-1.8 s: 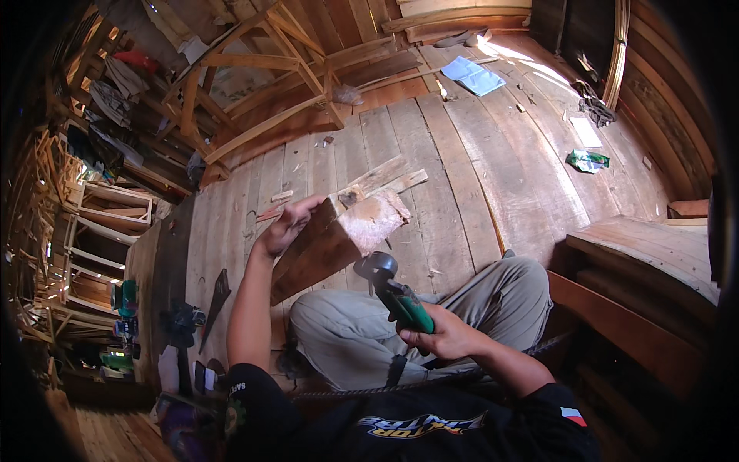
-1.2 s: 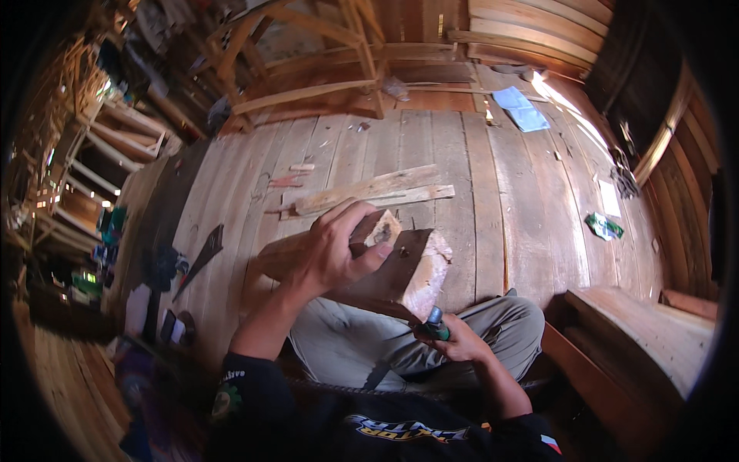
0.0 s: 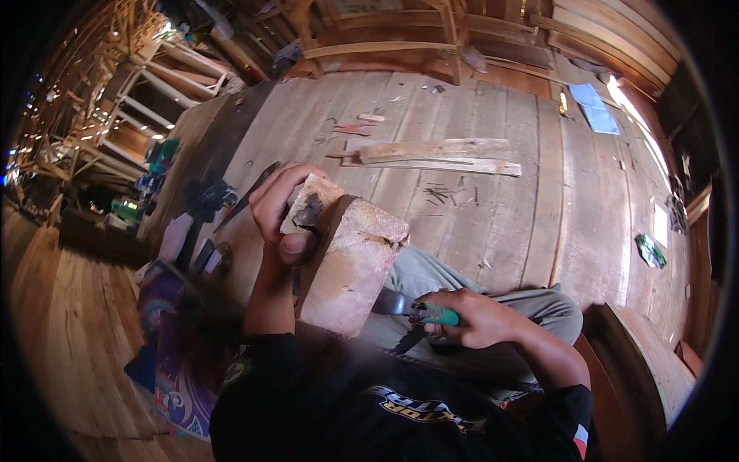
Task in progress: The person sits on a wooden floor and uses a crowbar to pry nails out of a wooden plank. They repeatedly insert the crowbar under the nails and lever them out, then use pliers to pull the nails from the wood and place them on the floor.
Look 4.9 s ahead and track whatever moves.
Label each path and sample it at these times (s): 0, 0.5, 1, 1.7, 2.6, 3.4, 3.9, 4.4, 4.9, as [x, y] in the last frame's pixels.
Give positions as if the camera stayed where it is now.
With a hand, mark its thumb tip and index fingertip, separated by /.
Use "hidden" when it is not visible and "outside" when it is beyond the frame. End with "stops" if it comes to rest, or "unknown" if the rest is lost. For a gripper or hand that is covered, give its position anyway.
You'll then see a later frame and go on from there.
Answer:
thick wooden plank with nails: [344, 256] [333, 293] [388, 293] [368, 287] [361, 291] [396, 292] [275, 234] [343, 165] [402, 166]
green-handled pliers: [425, 313] [427, 336] [470, 330] [487, 316] [451, 337] [500, 329] [446, 259] [437, 225] [463, 241]
left hand: [300, 244]/[318, 176] [286, 318]/[309, 212] [351, 310]/[341, 210] [340, 307]/[328, 212] [322, 314]/[335, 211] [359, 314]/[349, 221] [254, 199]/[287, 167] [326, 117]/[360, 118] [419, 123]/[425, 131]
right hand: [449, 331]/[419, 308] [450, 339]/[426, 326] [509, 337]/[481, 313] [553, 313]/[529, 300] [472, 353]/[452, 337] [549, 334]/[520, 326] [480, 256]/[473, 227] [462, 247]/[456, 213] [459, 271]/[461, 246]

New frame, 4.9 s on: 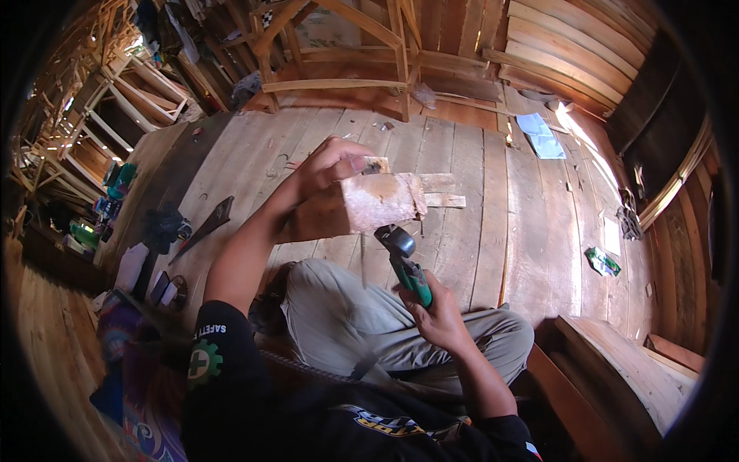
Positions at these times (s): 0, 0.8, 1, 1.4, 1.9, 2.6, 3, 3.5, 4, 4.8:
thick wooden plank with nails: [349, 206] [399, 267] [404, 277] [402, 263] [397, 251] [393, 260] [392, 263] [388, 249] [389, 261] [382, 263]
green-handled pliers: [409, 271] [459, 347] [465, 361] [462, 341] [462, 322] [472, 345] [475, 350] [476, 332] [476, 351] [472, 357]
left hand: [364, 167]/[370, 172] [453, 247]/[438, 236] [457, 259]/[436, 250] [461, 245]/[426, 238] [451, 224]/[433, 225] [476, 247]/[439, 244] [479, 249]/[444, 249] [476, 228]/[440, 235] [486, 258]/[473, 253] [485, 261]/[463, 262]
right hand: [406, 300]/[406, 277] [444, 361]/[442, 367] [452, 374]/[450, 390] [446, 360]/[455, 357] [452, 344]/[461, 335] [455, 354]/[464, 358] [456, 360]/[461, 361] [458, 342]/[465, 335] [464, 358]/[464, 368] [454, 364]/[459, 364]

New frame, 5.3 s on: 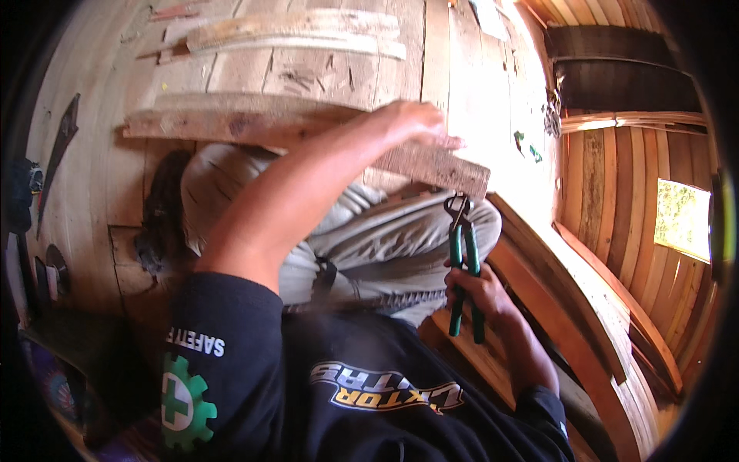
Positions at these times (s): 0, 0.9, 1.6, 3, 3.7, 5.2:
thick wooden plank with nails: [309, 129] outside outside [373, 83] [410, 109] [422, 116]
green-handled pliers: [464, 256] [428, 98] [496, 133] [455, 138] [470, 144] [358, 145]
right hand: [452, 273]/[447, 268] [420, 114]/[425, 96] [488, 124]/[489, 124] [458, 118]/[455, 124] [476, 132]/[468, 135] [359, 169]/[371, 142]

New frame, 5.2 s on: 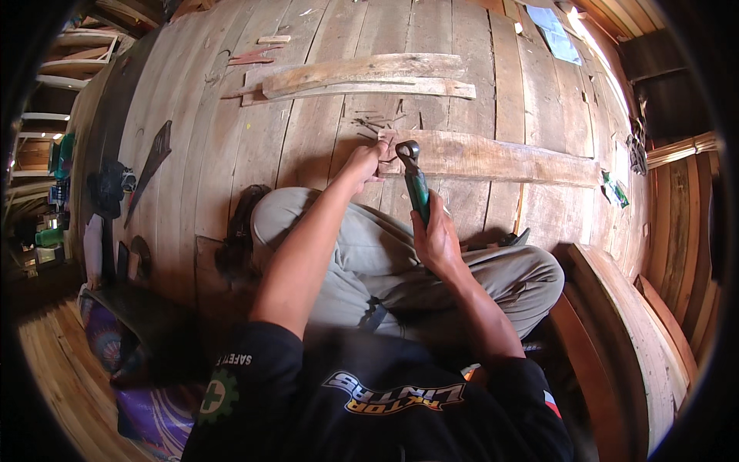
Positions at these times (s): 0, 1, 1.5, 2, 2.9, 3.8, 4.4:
green-handled pliers: [418, 193] [413, 181] [412, 183] [427, 177] [471, 165] [527, 176] [418, 180]
right hand: [418, 216]/[432, 190] [411, 204]/[425, 181] [411, 204]/[426, 180] [424, 202]/[435, 171] [450, 185]/[487, 149] [482, 176]/[509, 160] [421, 205]/[437, 188]

